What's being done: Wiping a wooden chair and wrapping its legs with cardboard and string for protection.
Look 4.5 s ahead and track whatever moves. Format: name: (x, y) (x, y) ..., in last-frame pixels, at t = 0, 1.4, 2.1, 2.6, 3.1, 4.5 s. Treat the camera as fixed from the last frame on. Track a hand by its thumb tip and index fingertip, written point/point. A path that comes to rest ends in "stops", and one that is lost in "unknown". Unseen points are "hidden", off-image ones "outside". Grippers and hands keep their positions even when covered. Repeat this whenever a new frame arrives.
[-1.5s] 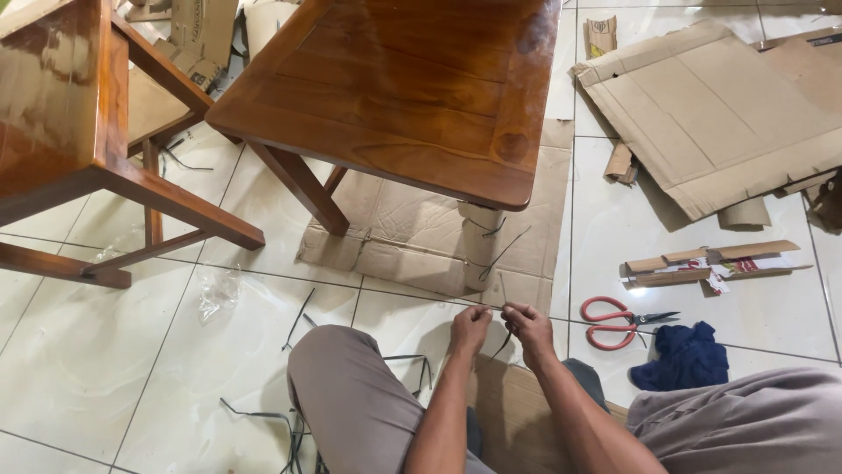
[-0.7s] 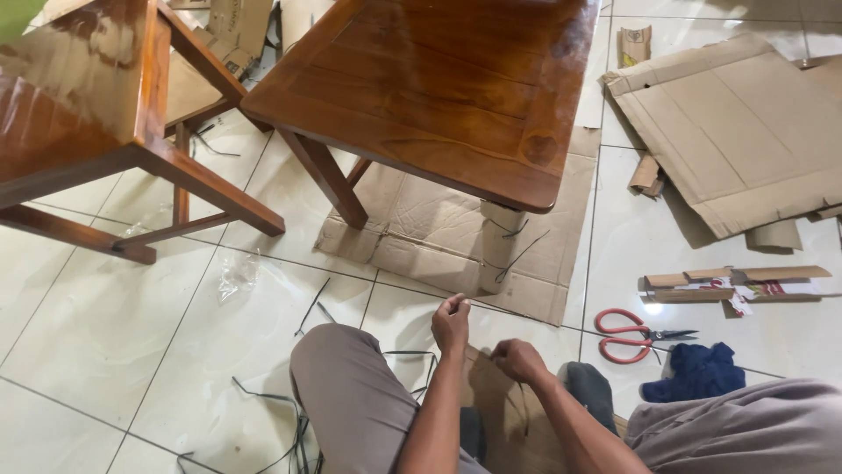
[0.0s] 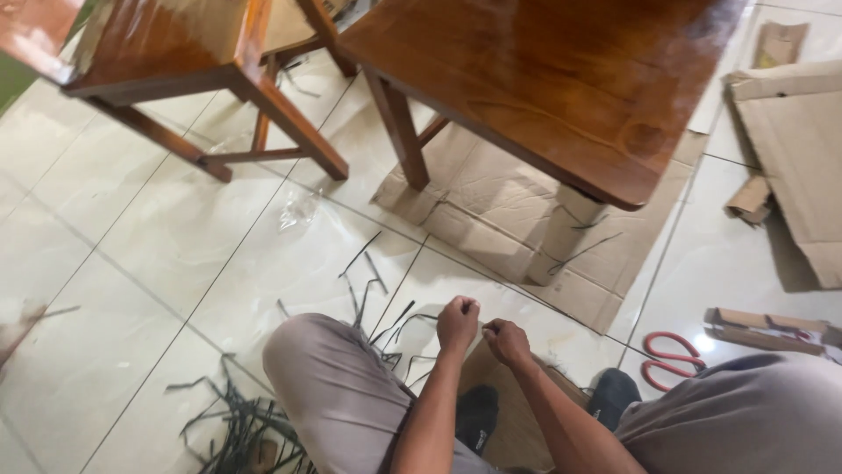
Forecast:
black plastic string: (414, 319) (411, 316) (390, 317) (447, 298) (511, 296) (566, 273)
left hand: (476, 305)/(475, 304) (374, 346)/(369, 339) (384, 305)/(378, 300) (426, 284)/(423, 281) (513, 292)/(513, 295) (537, 250)/(541, 257)
right hand: (487, 333)/(483, 328) (453, 328)/(449, 316) (404, 327)/(402, 317) (473, 307)/(466, 309) (509, 314)/(515, 294) (575, 271)/(573, 270)

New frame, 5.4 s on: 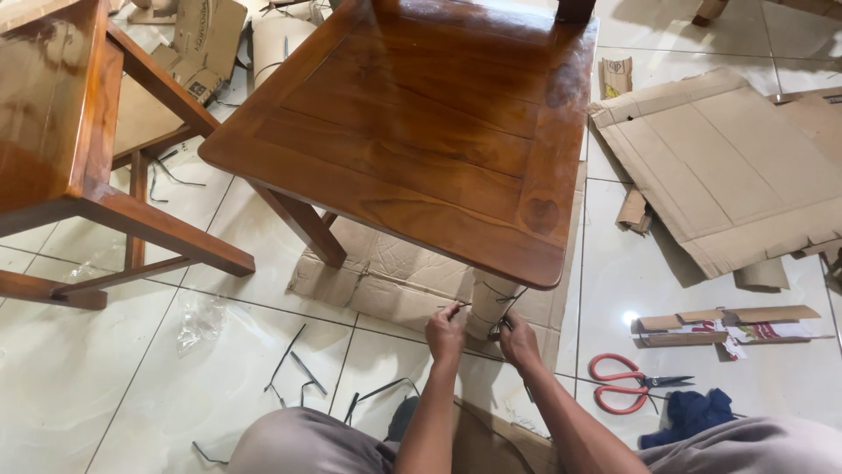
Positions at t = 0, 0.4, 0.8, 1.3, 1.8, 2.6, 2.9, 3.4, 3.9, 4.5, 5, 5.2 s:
black plastic string: (493, 323) (490, 333) (490, 352) (488, 355) (489, 351) (484, 346) (484, 346) (482, 347) (481, 341) stops
left hand: (453, 321)/(460, 301) (462, 335)/(460, 332) (479, 342)/(480, 340) (486, 348)/(484, 344) (492, 349)/(486, 344) (483, 353)/(481, 346) (478, 351)/(476, 344) (475, 341)/(477, 346) (472, 333)/(478, 337) (479, 335)/(481, 336) (480, 337)/(479, 335) (482, 344)/(486, 339)
right hand: (501, 326)/(495, 318) (512, 334)/(510, 326) (505, 352)/(502, 345) (491, 360)/(487, 357) (494, 362)/(492, 360) (486, 342)/(487, 344) (489, 342)/(491, 344) (488, 350)/(481, 344) (486, 343)/(486, 340) (487, 342)/(492, 338) (489, 345)/(485, 338) (489, 346)/(484, 341)

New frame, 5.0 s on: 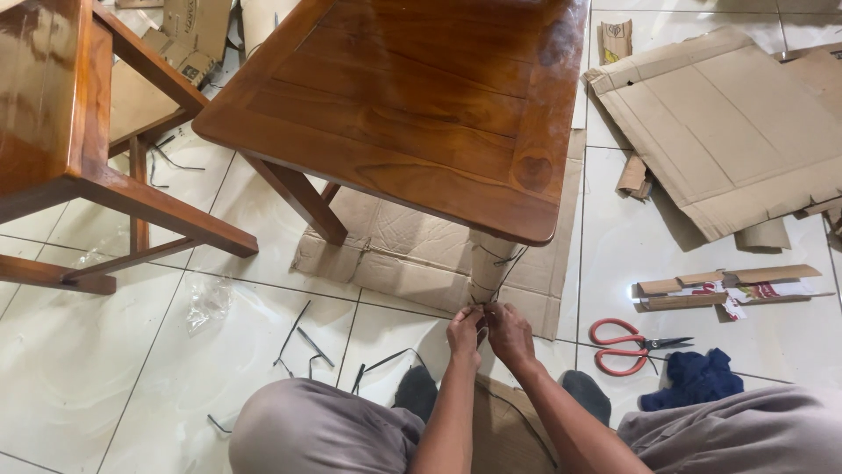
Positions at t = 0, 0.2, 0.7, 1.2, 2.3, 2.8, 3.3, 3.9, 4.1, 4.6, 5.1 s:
black plastic string: (483, 309) (485, 311) (487, 317) (485, 305) (493, 300) (490, 301) (493, 299) stops
left hand: (480, 309)/(479, 307) (482, 315)/(485, 310) (480, 316)/(480, 317) (470, 308)/(472, 309) (487, 310)/(490, 309) (479, 308)/(488, 310) (486, 312)/(489, 311) (486, 316)/(490, 305) (483, 316)/(490, 307) (485, 311)/(489, 309) (497, 311)/(494, 309)
right hand: (488, 316)/(484, 309) (488, 317)/(483, 312) (496, 321)/(494, 311) (504, 307)/(503, 306) (501, 294)/(499, 298) (502, 294)/(500, 295) (505, 306)/(501, 301) (507, 306)/(506, 305) (509, 299)/(508, 300) (504, 294)/(502, 295) (503, 308)/(501, 302)

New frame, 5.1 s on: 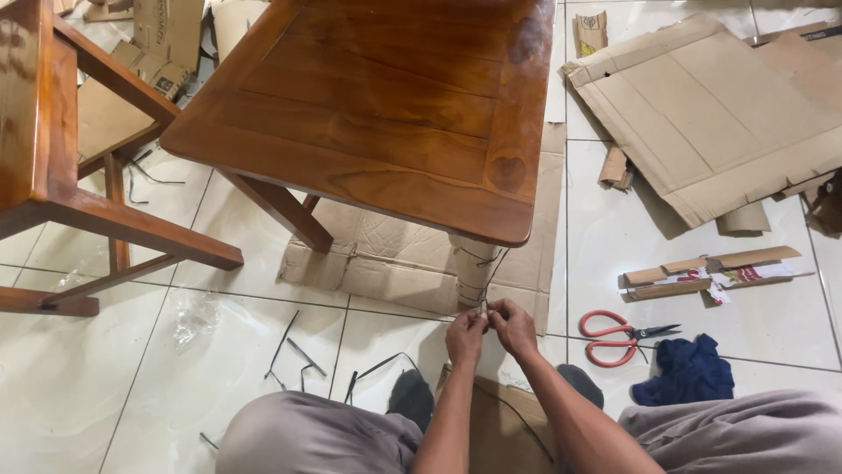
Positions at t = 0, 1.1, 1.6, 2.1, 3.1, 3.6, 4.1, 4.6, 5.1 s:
right hand: (489, 315)/(487, 309) (488, 311)/(487, 307) (494, 293)/(497, 288) (488, 313)/(488, 313) (487, 312)/(486, 313) (495, 319)/(494, 317) (490, 312)/(486, 306) stops

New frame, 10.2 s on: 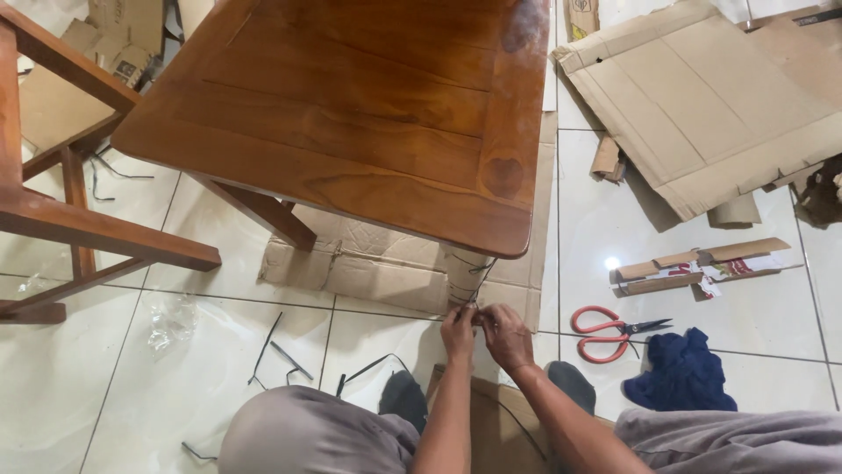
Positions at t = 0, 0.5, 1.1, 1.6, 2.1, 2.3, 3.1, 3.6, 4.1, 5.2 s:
glossy brown wooden chair: (358, 100) (358, 100) (358, 100) (358, 100) (358, 100) (358, 100) (367, 87) (375, 89) (370, 75) (374, 57)
black plastic string: (472, 309) (471, 309) (474, 307) (472, 309) (471, 309) (471, 307) (481, 330) (481, 330) (481, 330) hidden
left hand: (474, 305)/(473, 308) (474, 304)/(473, 306) (473, 309)/(473, 311) (473, 310)/(474, 313) (471, 310)/(470, 316) (470, 309)/(470, 312) (424, 224)/(372, 209) (420, 181)/(352, 182) (345, 175)/(301, 167) (386, 201)/(363, 184)
right hand: (481, 318)/(481, 316) (478, 323)/(477, 322) (480, 306)/(480, 304) (481, 308)/(482, 310) (481, 307)/(485, 310) (484, 307)/(482, 305) (570, 135)/(546, 135) (520, 102)/(524, 119) (459, 122)/(466, 145) (507, 60)/(505, 100)

